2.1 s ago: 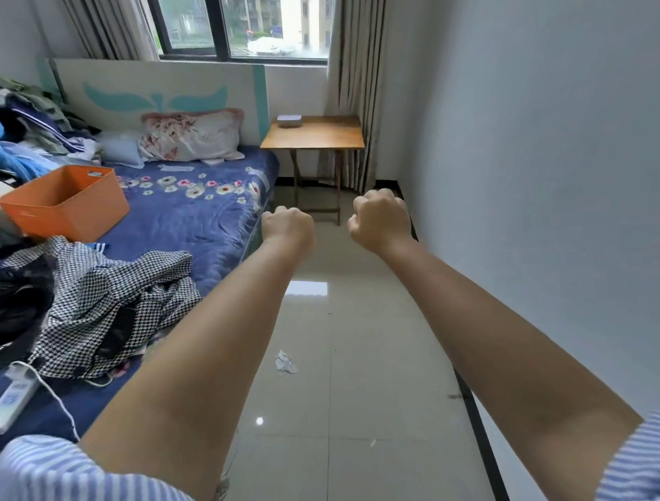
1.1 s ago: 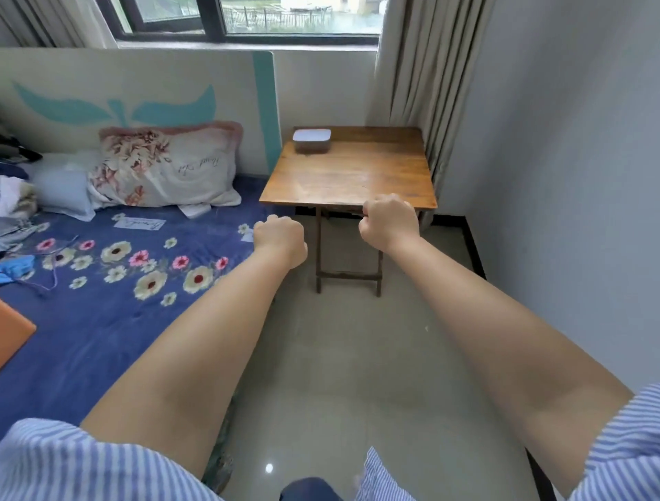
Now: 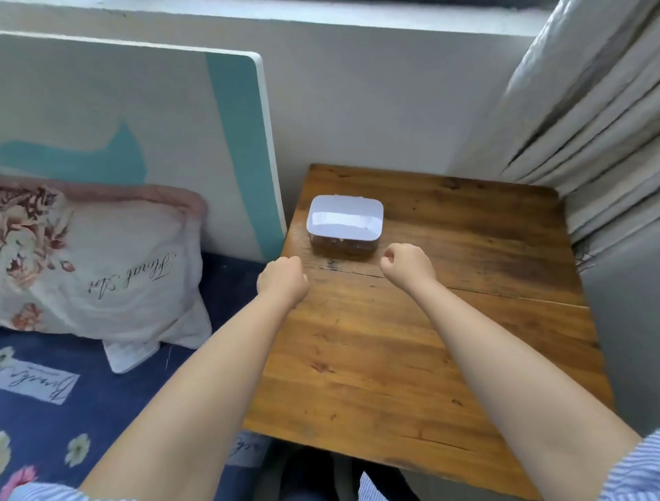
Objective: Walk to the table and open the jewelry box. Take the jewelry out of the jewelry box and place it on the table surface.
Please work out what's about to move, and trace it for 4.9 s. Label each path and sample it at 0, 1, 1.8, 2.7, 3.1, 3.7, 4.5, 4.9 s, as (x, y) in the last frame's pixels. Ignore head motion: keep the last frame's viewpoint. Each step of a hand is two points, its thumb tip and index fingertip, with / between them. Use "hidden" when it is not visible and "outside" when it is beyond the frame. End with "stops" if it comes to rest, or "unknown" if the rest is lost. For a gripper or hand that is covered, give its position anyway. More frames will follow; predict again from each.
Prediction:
clear jewelry box with white lid: (345, 222) (335, 280) (323, 343) (330, 332) stops
metal bangle: hidden hidden (299, 345) (299, 345) (296, 339) (334, 316) (488, 329) (494, 389)
gold necklace with red pendant: hidden hidden (322, 355) (322, 355) (324, 357) (391, 310) (552, 294) (529, 356)
left hand: (292, 270)/(291, 271) (296, 290)/(300, 288) (283, 291)/(281, 307) (276, 385)/(278, 362) (280, 370)/(279, 350) (323, 308)/(328, 297) (477, 326)/(474, 322) (480, 385)/(475, 372)
right hand: (390, 257)/(387, 262) (369, 303)/(366, 299) (371, 300)/(372, 302) (324, 351)/(325, 349) (330, 351)/(328, 352) (406, 310)/(399, 303) (581, 297)/(566, 293) (562, 435)/(559, 434)

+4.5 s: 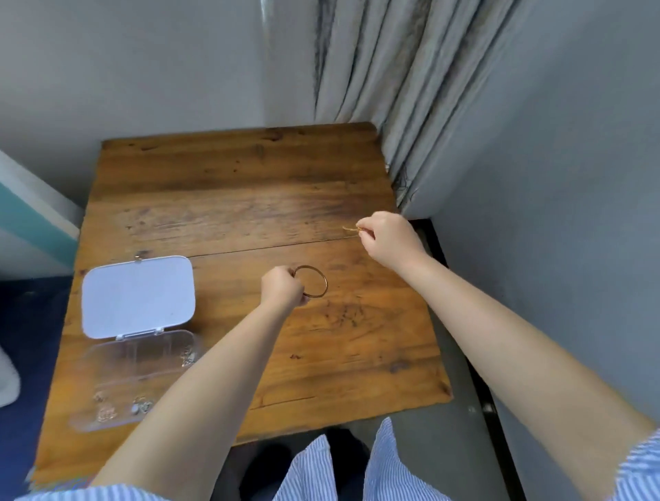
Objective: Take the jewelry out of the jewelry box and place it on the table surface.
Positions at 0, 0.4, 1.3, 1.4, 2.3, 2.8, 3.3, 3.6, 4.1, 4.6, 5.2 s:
metal bangle: (309, 281) (336, 334) (331, 354) stops
gold necklace with red pendant: (352, 229) (359, 293) (366, 313) stops
rose-gold necklace with ornate pendant: (104, 409) (104, 409) (104, 409) (104, 409) (104, 409) (104, 409) (104, 409) (98, 417) (104, 371) (249, 219) (308, 184)
silver necklace with round pendant: (141, 406) (141, 406) (141, 406) (141, 406) hidden hidden hidden hidden (169, 360) (326, 213) (354, 171)
left hand: (295, 282)/(297, 278) (320, 335)/(318, 324) (289, 367)/(283, 352) (260, 376)/(255, 359) (75, 404)/(81, 394) (77, 400)/(89, 399) (74, 402)/(88, 397) (77, 398)/(80, 397) (95, 352)/(109, 352) (238, 186)/(246, 187) (316, 188)/(317, 187)
right hand: (365, 227)/(358, 226) (391, 355)/(387, 355) (377, 369)/(374, 354) (349, 364)/(346, 350) (123, 413)/(129, 413) (137, 400)/(140, 399) (146, 398)/(144, 392) (144, 400)/(137, 404) (168, 360)/(163, 354) (305, 178)/(303, 182) (365, 194)/(363, 190)

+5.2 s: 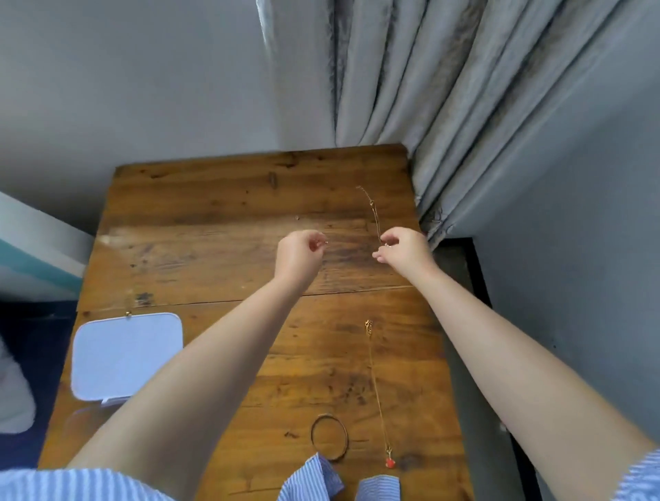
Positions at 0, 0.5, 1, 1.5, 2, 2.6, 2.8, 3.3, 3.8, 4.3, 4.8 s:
rose-gold necklace with ornate pendant: (315, 236) (319, 288) (324, 298) (325, 307) stops
silver necklace with round pendant: (373, 215) (381, 269) (382, 278) stops
silver necklace with round pendant: (178, 423) (178, 423) (178, 423) (178, 423) (178, 423) (178, 429) (178, 431) (178, 436) (209, 447) (230, 435) (310, 221)
thin silver necklace with small pendant: (167, 469) (167, 469) (167, 469) (167, 469) (167, 469) (167, 469) (167, 469) (165, 484) (130, 497) outside (224, 242)
left hand: (321, 244)/(324, 242) (331, 337)/(334, 334) (337, 348)/(343, 340) (310, 380)/(323, 353) (75, 488)/(79, 458) (51, 484)/(60, 442) (52, 478)/(62, 442) (132, 474)/(155, 464) (143, 470)/(159, 465) (128, 435)/(105, 456) (214, 212)/(221, 212)
right hand: (383, 249)/(381, 241) (388, 329)/(390, 330) (398, 345)/(395, 335) (385, 361)/(383, 345) (175, 447)/(188, 439) (166, 427)/(172, 430) (161, 428)/(165, 425) (202, 424)/(203, 423) (241, 449)/(248, 431) (237, 418)/(236, 410) (333, 193)/(328, 191)

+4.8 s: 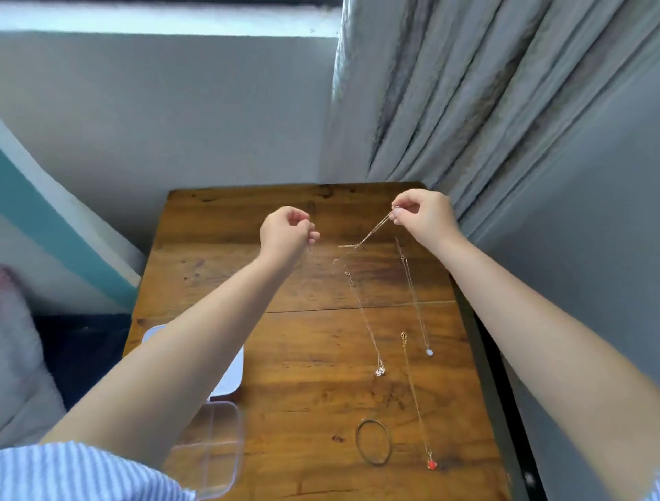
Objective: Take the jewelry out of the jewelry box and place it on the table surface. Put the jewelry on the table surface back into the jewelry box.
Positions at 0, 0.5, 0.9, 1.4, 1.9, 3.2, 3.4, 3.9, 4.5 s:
gold necklace with red pendant: (418, 402) (418, 402) (418, 402) (418, 402) (418, 402) (423, 400) (421, 389) (310, 409) (139, 450)
rose-gold necklace with ornate pendant: (365, 321) (365, 321) (365, 321) (365, 321) (365, 321) (365, 327) (370, 346) (214, 439) (88, 456)
silver necklace with round pendant: (368, 234) (387, 251) (384, 270) stops
thin silver necklace with small pendant: (311, 246) (349, 216) (342, 245) (340, 252) stops
left hand: (298, 223)/(309, 222) (342, 242)/(344, 243) (339, 294)/(339, 294) (336, 342)/(341, 331) (334, 490)/(329, 466) (378, 367)/(368, 365) (369, 362)/(373, 388) (191, 407)/(200, 444) (66, 409)/(49, 439)
right hand: (397, 210)/(391, 209) (391, 282)/(386, 281) (387, 318)/(384, 314) (403, 366)/(396, 360) outside/(444, 481) (448, 452)/(445, 456) (438, 411)/(435, 413) (301, 384)/(304, 409) (147, 385)/(130, 399)

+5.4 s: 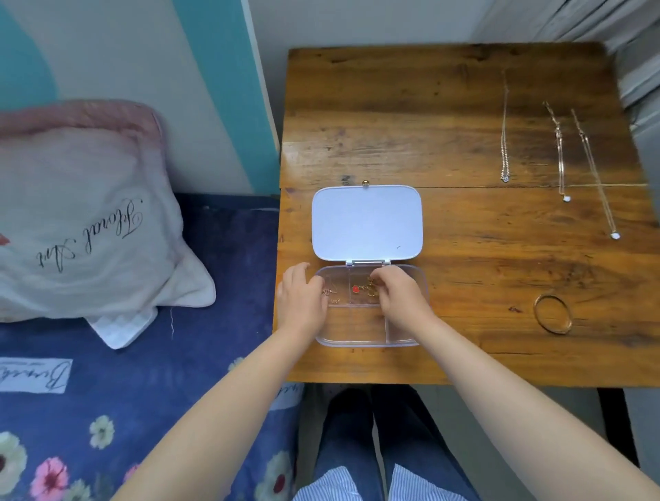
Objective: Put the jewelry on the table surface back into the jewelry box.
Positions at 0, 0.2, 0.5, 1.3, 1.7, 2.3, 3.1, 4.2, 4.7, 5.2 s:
silver necklace with round pendant: (596, 176) (596, 176) (596, 176) (596, 176) (594, 176) (621, 169) (544, 216) (398, 285) stops
thin silver necklace with small pendant: (505, 129) (505, 129) (505, 129) (505, 129) (507, 123) (538, 167) (421, 263) (329, 322) stops
left hand: (321, 289)/(316, 287) (332, 275)/(330, 269) (424, 252)/(421, 244) (524, 184)/(498, 178) (500, 173)/(483, 177) (528, 215)/(546, 214) (423, 240)/(459, 252) (319, 324)/(319, 316) (365, 286)/(371, 277) (483, 247)/(473, 230)
right hand: (385, 284)/(372, 274) (431, 274)/(419, 264) (570, 241)/(557, 231) (616, 237)/(612, 231) (621, 231)/(618, 236) outside/(649, 209) (573, 185)/(606, 190) (414, 278)/(402, 275) (497, 267)/(488, 262) (573, 198)/(572, 181)

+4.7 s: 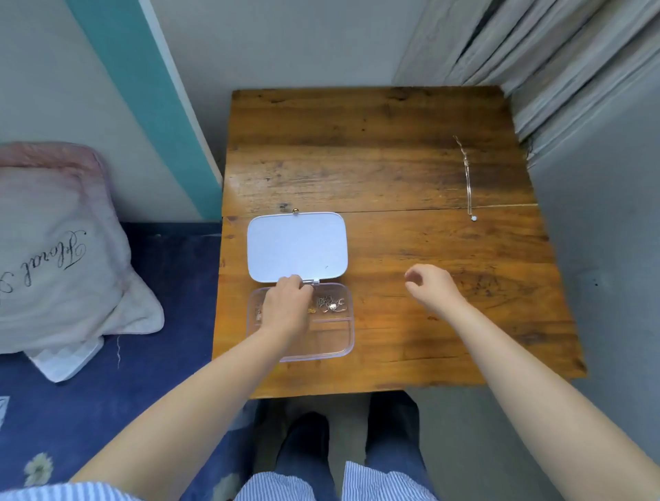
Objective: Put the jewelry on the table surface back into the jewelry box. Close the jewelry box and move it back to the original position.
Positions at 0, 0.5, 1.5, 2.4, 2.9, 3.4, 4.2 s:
clear jewelry box with white lid: (301, 284) (301, 284) (301, 284) (301, 284) (301, 284) (301, 284) (302, 319)
silver necklace with round pendant: (468, 180) (468, 180) (479, 200) (330, 291) (298, 338) (303, 345) hidden
left hand: (295, 303)/(303, 294) (403, 262)/(396, 246) (404, 268)/(394, 237) (249, 351)/(234, 323) (256, 333)/(250, 307) (255, 335)/(249, 306) (258, 335)/(258, 322)
right hand: (408, 279)/(404, 275) (476, 216)/(476, 202) (501, 226)/(493, 237) (328, 298)/(322, 297) (304, 328)/(287, 331) (347, 244)/(367, 236) (345, 332)/(346, 313)

